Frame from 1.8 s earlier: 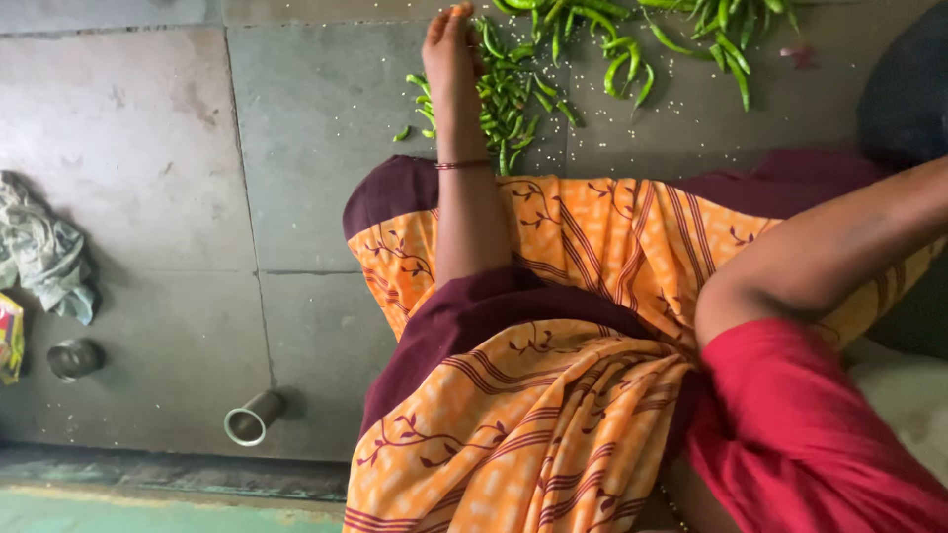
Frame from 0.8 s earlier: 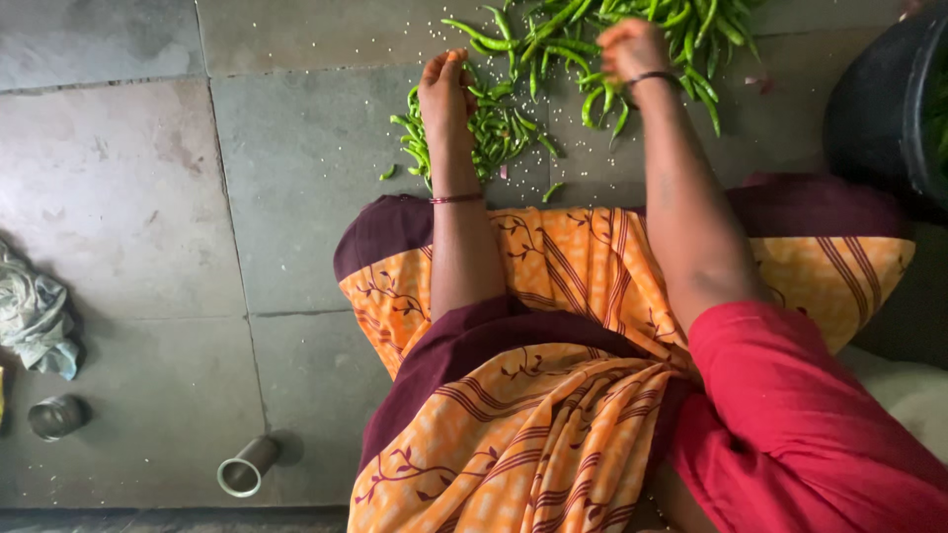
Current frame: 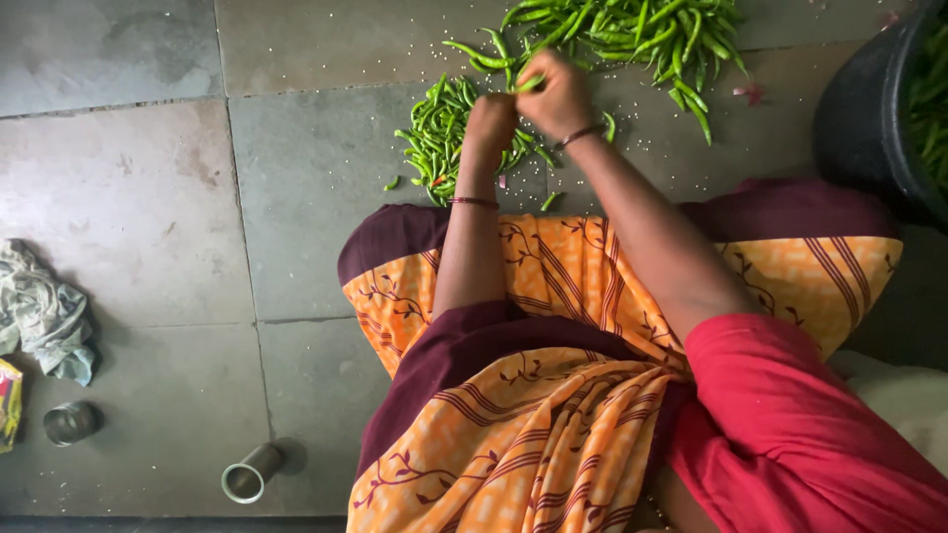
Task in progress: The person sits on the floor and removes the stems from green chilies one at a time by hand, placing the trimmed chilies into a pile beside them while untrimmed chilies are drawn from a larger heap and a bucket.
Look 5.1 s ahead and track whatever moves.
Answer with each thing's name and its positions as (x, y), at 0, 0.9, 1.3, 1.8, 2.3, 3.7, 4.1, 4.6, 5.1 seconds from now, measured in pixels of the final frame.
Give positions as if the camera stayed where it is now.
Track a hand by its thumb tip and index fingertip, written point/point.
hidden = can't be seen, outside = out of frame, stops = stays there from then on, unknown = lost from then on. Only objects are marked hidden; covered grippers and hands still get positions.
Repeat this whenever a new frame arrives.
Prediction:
bunch of green chilies: (533, 84) (541, 72) (544, 75) (518, 67) (571, 51) (548, 27) (584, 70) (542, 105) (574, 86)
left hand: (522, 105)/(524, 104) (528, 86)/(530, 79) (527, 99)/(534, 108) (501, 67)/(507, 50) (471, 56)/(480, 56) (475, 90)/(466, 80) (488, 79)/(487, 76) (521, 84)/(540, 97) (539, 96)/(550, 112)
right hand: (517, 88)/(520, 80) (552, 68)/(546, 58) (532, 73)/(535, 64) (505, 67)/(512, 57) (546, 46)/(560, 41) (544, 31)/(534, 2) (594, 63)/(579, 55) (542, 106)/(531, 93) (565, 67)/(567, 61)

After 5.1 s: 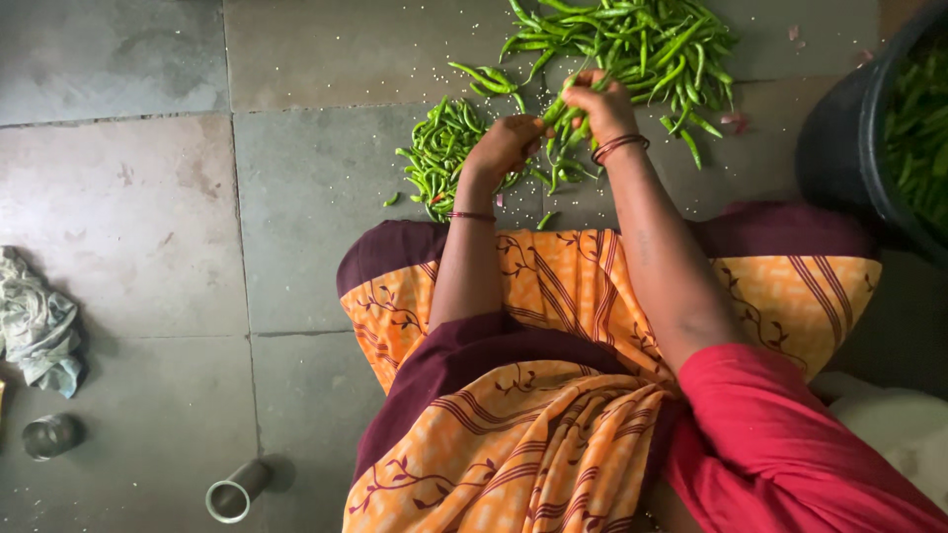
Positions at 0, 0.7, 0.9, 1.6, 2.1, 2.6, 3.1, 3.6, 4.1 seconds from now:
bunch of green chilies: (572, 110) (570, 118) (574, 114) (599, 108) (572, 87) (561, 97) (548, 100) (547, 108) (552, 86)
left hand: (538, 118)/(548, 133) (552, 112)/(558, 124) (558, 154)/(560, 158) (475, 77)/(482, 81) (517, 87)/(518, 83) (540, 112)/(544, 114) (516, 73)/(527, 78) (496, 89)/(498, 81) (521, 109)/(526, 121)
right hand: (562, 92)/(565, 86) (563, 87)/(566, 86) (576, 78)/(580, 78) (579, 93)/(582, 87) (546, 91)/(548, 78) (544, 92)/(550, 78) (536, 92)/(535, 82) (533, 116)/(533, 107) (521, 95)/(530, 88)

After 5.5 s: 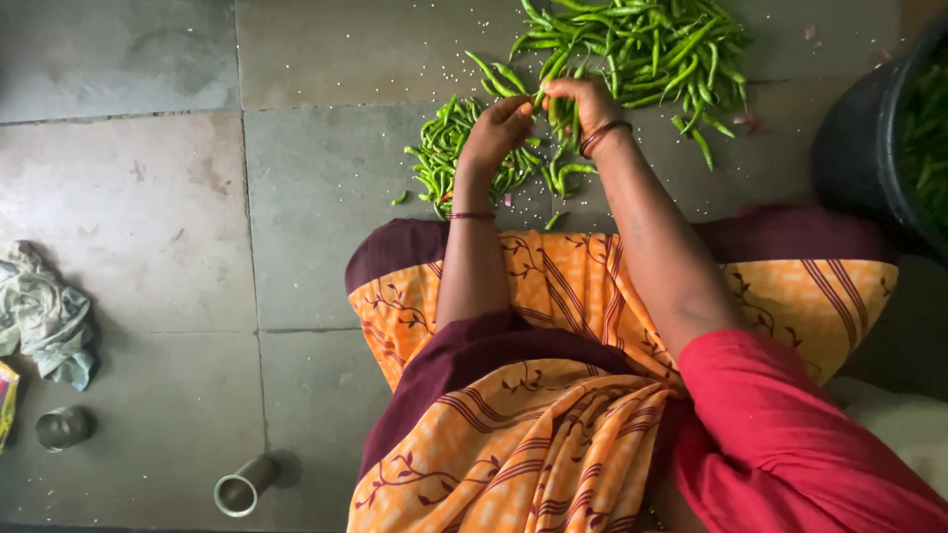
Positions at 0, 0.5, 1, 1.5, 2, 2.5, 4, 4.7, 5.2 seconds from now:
bunch of green chilies: (560, 104) (598, 59) hidden hidden hidden hidden hidden hidden hidden
bunch of green chilies: hidden hidden (579, 169) (579, 169) (560, 179) (553, 146) (583, 93) (578, 88) (501, 73)
left hand: (534, 102)/(538, 95) (509, 119)/(504, 122) (504, 111)/(498, 110) (499, 112)/(494, 110) (504, 109)/(499, 108) (514, 110)/(511, 109) (551, 126)/(542, 117) (511, 118)/(495, 114) (475, 91)/(459, 88)
right hand: (549, 83)/(545, 90) (557, 75)/(560, 68) unknown

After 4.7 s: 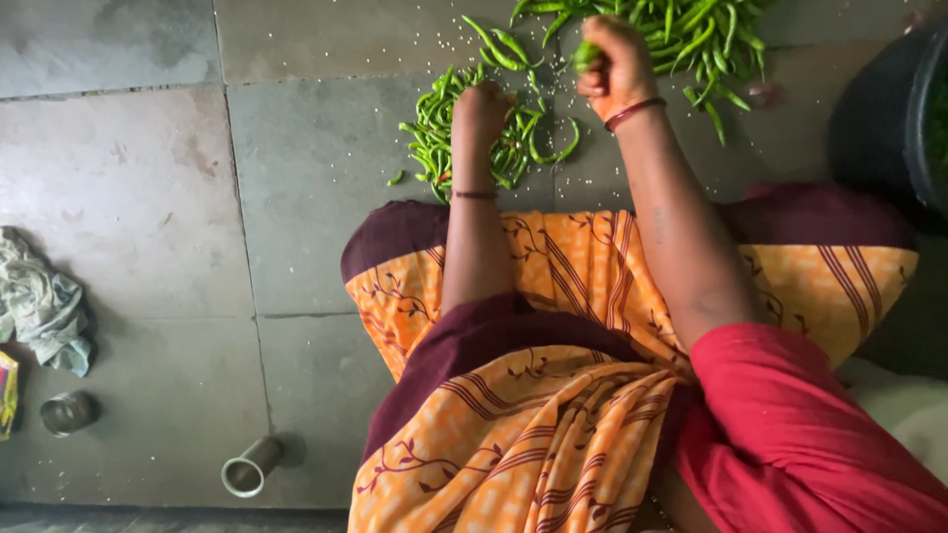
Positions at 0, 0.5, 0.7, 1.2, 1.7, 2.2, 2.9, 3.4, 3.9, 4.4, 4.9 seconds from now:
bunch of green chilies: (587, 56) (502, 38) (548, 50) (571, 67) (569, 77) (553, 81) (575, 68) (552, 112) (567, 74) (554, 104) (582, 69)
curved green chili: (566, 152) (566, 152) (566, 152) (566, 152) (566, 152) (566, 152) (566, 152) (555, 124) hidden hidden hidden
left hand: (513, 88)/(496, 83) (474, 58)/(457, 55) (477, 57)/(463, 55) (556, 95)/(556, 97) (540, 79)/(551, 84) (522, 42)/(533, 40) (492, 70)/(479, 82) (518, 64)/(509, 64) (529, 108)/(526, 110) (459, 70)/(446, 83) (525, 73)/(525, 68)
right hand: (589, 32)/(595, 43) (498, 45)/(497, 29) (550, 66)/(549, 54) (581, 64)/(579, 55) (542, 85)/(552, 76) (547, 79)/(553, 75) (541, 79)/(548, 81) (531, 103)/(537, 94) (548, 69)/(559, 60) (535, 99)/(545, 92) (568, 74)/(574, 64)

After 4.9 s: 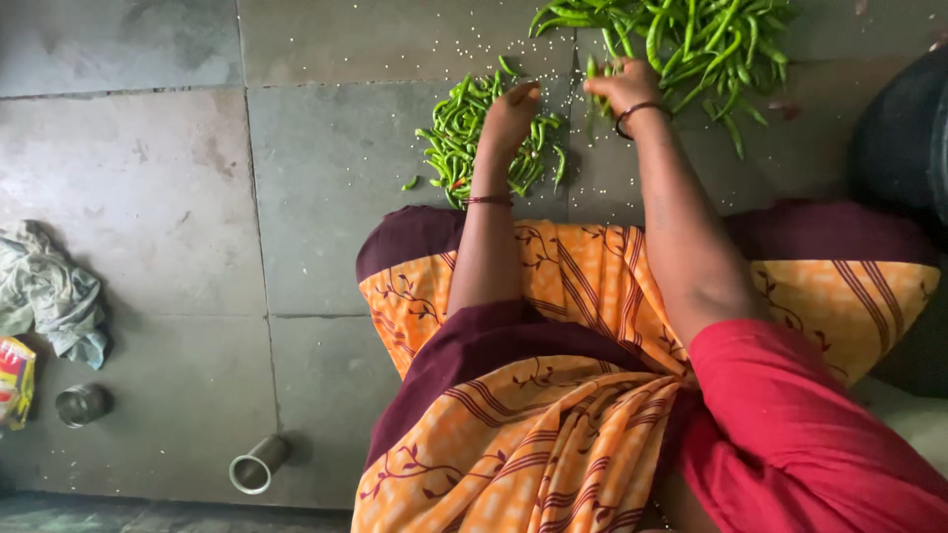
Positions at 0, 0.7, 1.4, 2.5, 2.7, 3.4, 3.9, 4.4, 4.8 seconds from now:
bunch of green chilies: (598, 83) (540, 124) (557, 104) hidden hidden hidden hidden hidden hidden
bunch of green chilies: hidden hidden hidden hidden hidden (643, 116) (645, 127) (601, 63) (569, 68)
left hand: (542, 85)/(542, 80) (532, 101)/(542, 111) (525, 77)/(545, 82) (500, 80)/(501, 78) (511, 86)/(512, 86) (527, 83)/(527, 85) (531, 91)/(528, 90) (570, 91)/(578, 105) (530, 100)/(526, 110)
right hand: (584, 87)/(591, 77) (547, 114)/(547, 112) (542, 101)/(538, 89) unknown

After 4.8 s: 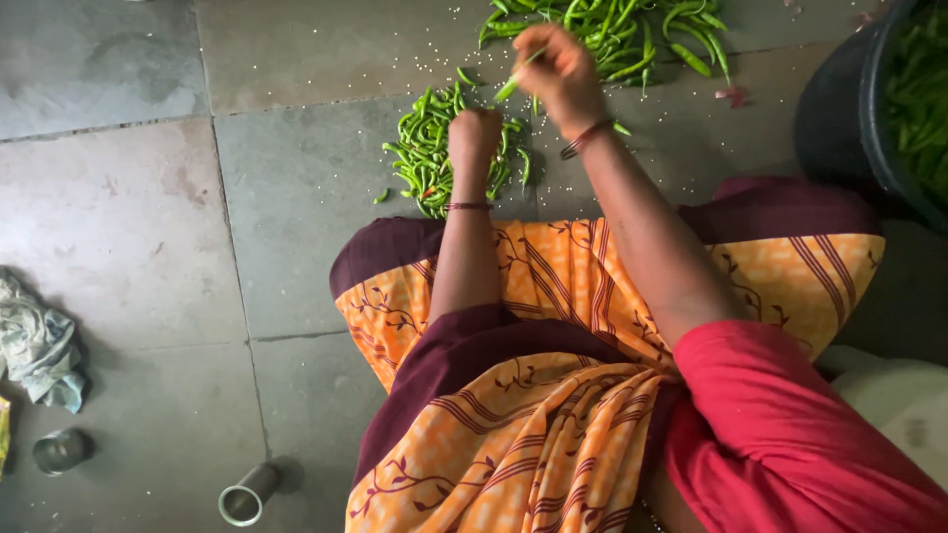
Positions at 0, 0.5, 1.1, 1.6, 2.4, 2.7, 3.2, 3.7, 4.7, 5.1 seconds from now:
bunch of green chilies: (521, 71) (591, 109) (526, 87) (597, 130) (495, 117) (609, 61) (550, 90) (520, 80) (632, 73) (553, 76)
left hand: (490, 106)/(488, 117) (483, 92)/(474, 90) (517, 110)/(517, 112) (466, 99)/(435, 93) (499, 111)/(489, 118) (460, 109)/(450, 111) (525, 90)/(531, 80) (488, 79)/(492, 95) (484, 79)/(490, 81) (520, 100)/(534, 106)
right hand: (529, 65)/(531, 38) (585, 94)/(596, 87) (505, 101)/(511, 95) (581, 138)/(604, 108) (493, 115)/(502, 107) (598, 56)/(599, 33) (535, 61)/(541, 61) (497, 90)/(509, 72) (608, 73)/(618, 52) (543, 77)/(543, 64)

